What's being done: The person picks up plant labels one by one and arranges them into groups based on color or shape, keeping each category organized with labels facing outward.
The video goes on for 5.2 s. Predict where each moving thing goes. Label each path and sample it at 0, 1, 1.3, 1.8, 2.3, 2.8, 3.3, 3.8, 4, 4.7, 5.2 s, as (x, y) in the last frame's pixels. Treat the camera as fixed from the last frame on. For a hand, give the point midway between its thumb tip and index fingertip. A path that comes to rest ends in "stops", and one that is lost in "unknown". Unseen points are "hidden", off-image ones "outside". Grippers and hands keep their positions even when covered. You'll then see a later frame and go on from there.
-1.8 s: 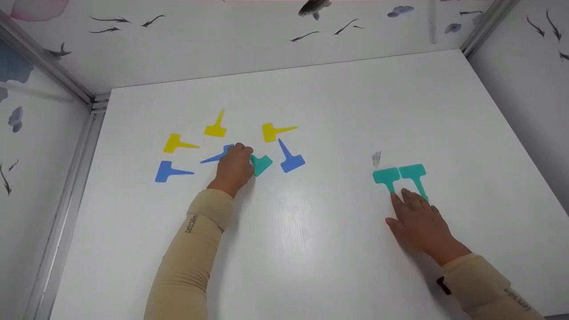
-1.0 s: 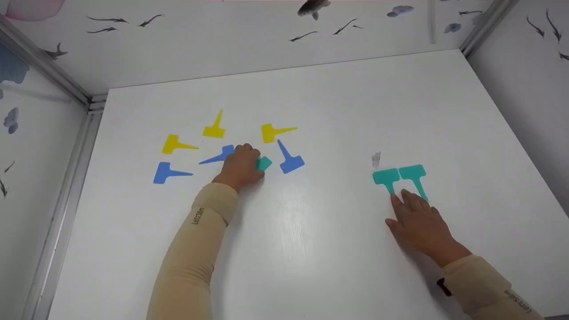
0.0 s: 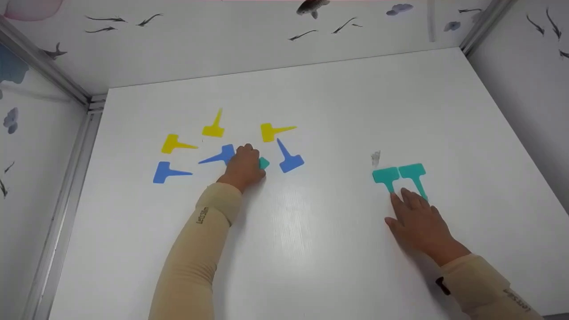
teal T-shaped plant label: (262, 163) (261, 166) (262, 165) (263, 165) (264, 164) (267, 166) (276, 169) (288, 173) (291, 174) (307, 176) (316, 176)
left hand: (265, 165) (265, 167) (266, 167) (265, 166) (269, 165) (272, 166) (280, 169) (291, 173) (295, 174) (309, 177) (318, 178)

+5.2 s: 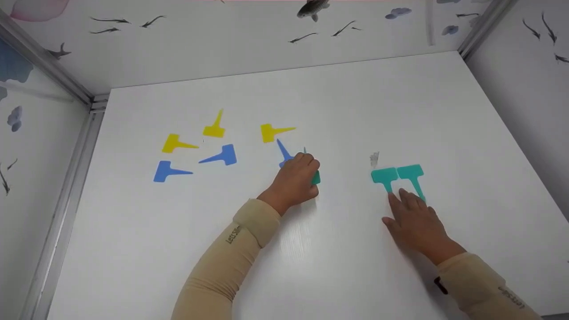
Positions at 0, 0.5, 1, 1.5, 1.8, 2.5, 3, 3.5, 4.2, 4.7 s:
teal T-shaped plant label: (316, 176) (324, 177) (328, 178) (334, 181) (337, 181) (346, 182) (356, 184) (349, 164) stops
left hand: (317, 178) (326, 178) (332, 179) (338, 181) (341, 181) (349, 182) (359, 183) (364, 185) stops

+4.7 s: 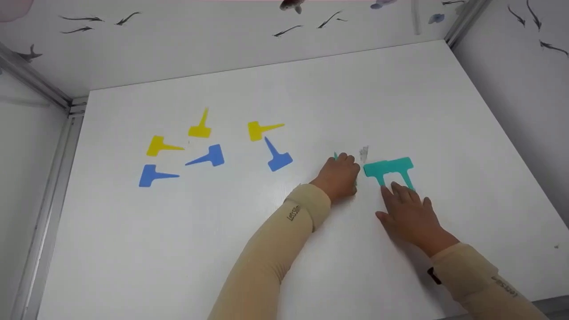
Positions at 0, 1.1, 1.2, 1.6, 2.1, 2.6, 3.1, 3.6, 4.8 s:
teal T-shaped plant label: (337, 159) (344, 180) stops
left hand: (357, 178) (344, 170) (344, 170) (342, 168) (340, 168) (338, 168) (334, 169) (333, 173) (336, 183)

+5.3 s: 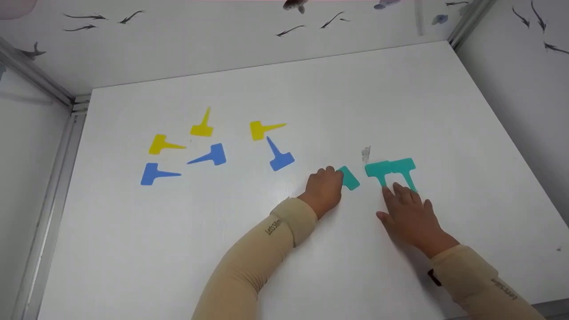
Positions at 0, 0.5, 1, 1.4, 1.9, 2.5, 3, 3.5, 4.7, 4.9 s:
left hand: (341, 184) (354, 182) (356, 180) (354, 179) (354, 176) (353, 173) (354, 172) (356, 170) (350, 173) (351, 173)

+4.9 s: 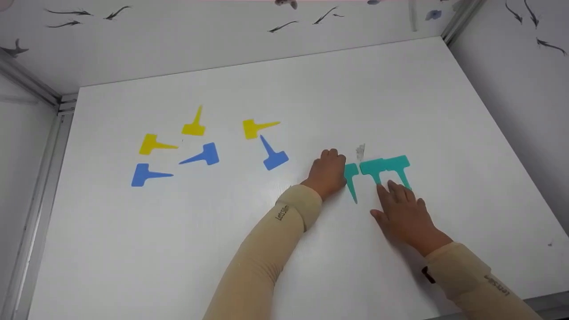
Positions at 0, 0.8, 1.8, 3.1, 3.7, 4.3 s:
left hand: (346, 171) (347, 171) (341, 172) (325, 167) (291, 167) (276, 169)

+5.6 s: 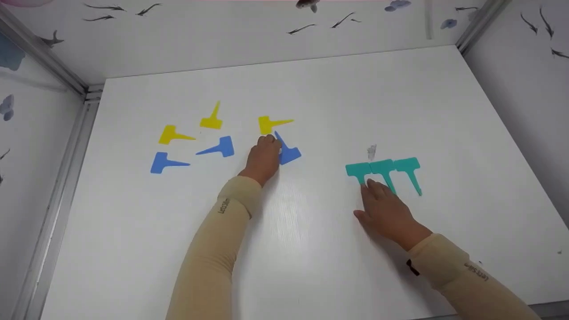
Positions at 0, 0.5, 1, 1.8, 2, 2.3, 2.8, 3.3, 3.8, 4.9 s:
blue T-shaped plant label: (287, 152) (289, 152) (288, 154) (288, 154) (289, 154) (291, 152) (291, 152) (291, 154) (294, 157) (308, 171)
left hand: (283, 150) (288, 146) (285, 148) (285, 149) (286, 149) (287, 150) (286, 150) (284, 153) (286, 158) (300, 171)

